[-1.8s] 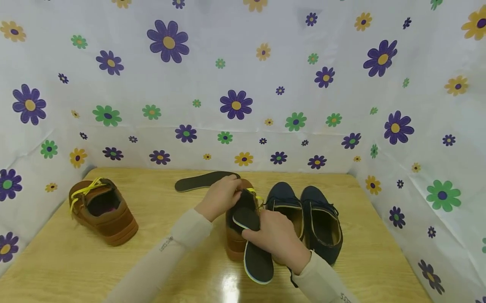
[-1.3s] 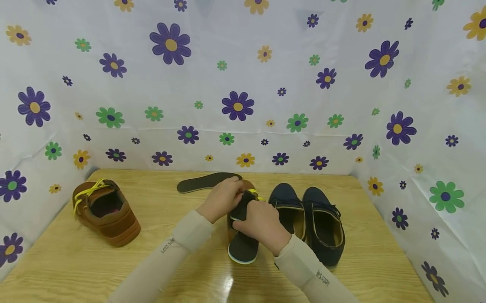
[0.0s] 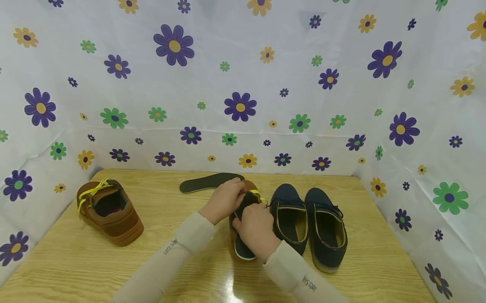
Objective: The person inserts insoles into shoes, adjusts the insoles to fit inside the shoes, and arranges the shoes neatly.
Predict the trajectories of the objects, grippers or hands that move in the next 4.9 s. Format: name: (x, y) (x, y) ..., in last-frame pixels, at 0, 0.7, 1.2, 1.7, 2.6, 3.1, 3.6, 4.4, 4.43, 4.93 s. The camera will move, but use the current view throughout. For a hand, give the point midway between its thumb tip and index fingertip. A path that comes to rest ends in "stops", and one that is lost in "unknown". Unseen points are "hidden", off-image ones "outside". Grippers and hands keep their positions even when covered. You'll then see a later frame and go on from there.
black insole with light edge: (242, 227) (246, 219) (247, 212) (246, 209) (237, 223) (238, 226) (238, 228) hidden hidden hidden
right hand: (236, 214) (234, 236) (234, 225) (234, 223) (234, 212) (233, 211) (232, 221) stops

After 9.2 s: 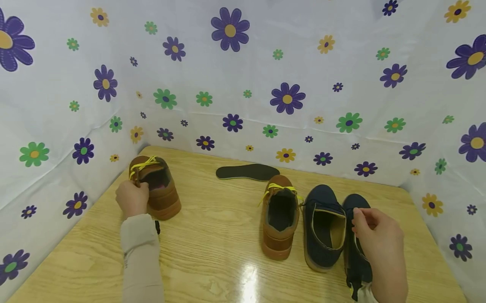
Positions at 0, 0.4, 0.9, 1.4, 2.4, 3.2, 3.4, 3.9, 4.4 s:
brown shoe with yellow laces: (157, 187) (163, 187) (168, 189) (187, 189) (237, 207) (247, 211) stops
left hand: (140, 187) (144, 184) (150, 184) (168, 182) (215, 194) (226, 198) stops

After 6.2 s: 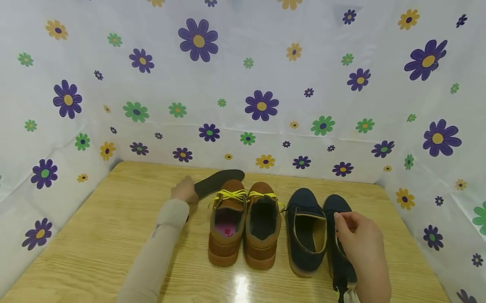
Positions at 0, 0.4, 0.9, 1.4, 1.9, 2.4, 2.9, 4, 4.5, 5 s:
black insole with light edge: (215, 181) (212, 180) (217, 162) (229, 138) (228, 150) (242, 174) (262, 173) (284, 208) (272, 210) (272, 206)
left hand: (189, 189) (187, 186) (192, 177) (208, 175) (236, 183) (263, 198) (235, 182) (244, 198) (244, 204) (233, 191)
right hand: (323, 212) (321, 212) (312, 212) (293, 211) (270, 197) (264, 195) (283, 192) (307, 197) (260, 209) (270, 210)

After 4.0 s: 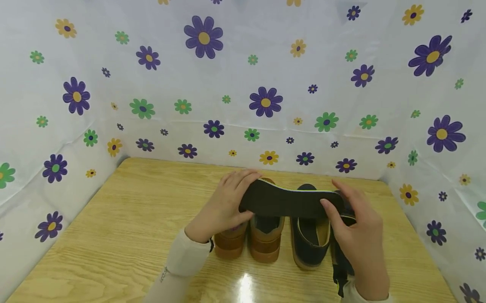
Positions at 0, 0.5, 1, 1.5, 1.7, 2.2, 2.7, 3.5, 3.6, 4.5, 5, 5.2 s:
black insole with light edge: (289, 201) (277, 204) (276, 200) (278, 242) (276, 256) (254, 247) (240, 236) (237, 236) (236, 240) (235, 212) (228, 210) (228, 210)
left hand: (249, 192) (249, 198) (238, 185) (224, 199) (223, 197) (223, 193) stops
right hand: (311, 190) (265, 203) (274, 203) (264, 225) (256, 234) (240, 228) (225, 218) (222, 216) (222, 220) (225, 227) (221, 217) (220, 220)

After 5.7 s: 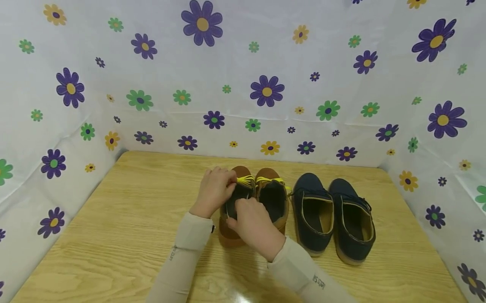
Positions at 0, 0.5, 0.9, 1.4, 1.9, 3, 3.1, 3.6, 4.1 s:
right hand: (226, 216) (226, 207) (224, 205) (231, 208) unknown

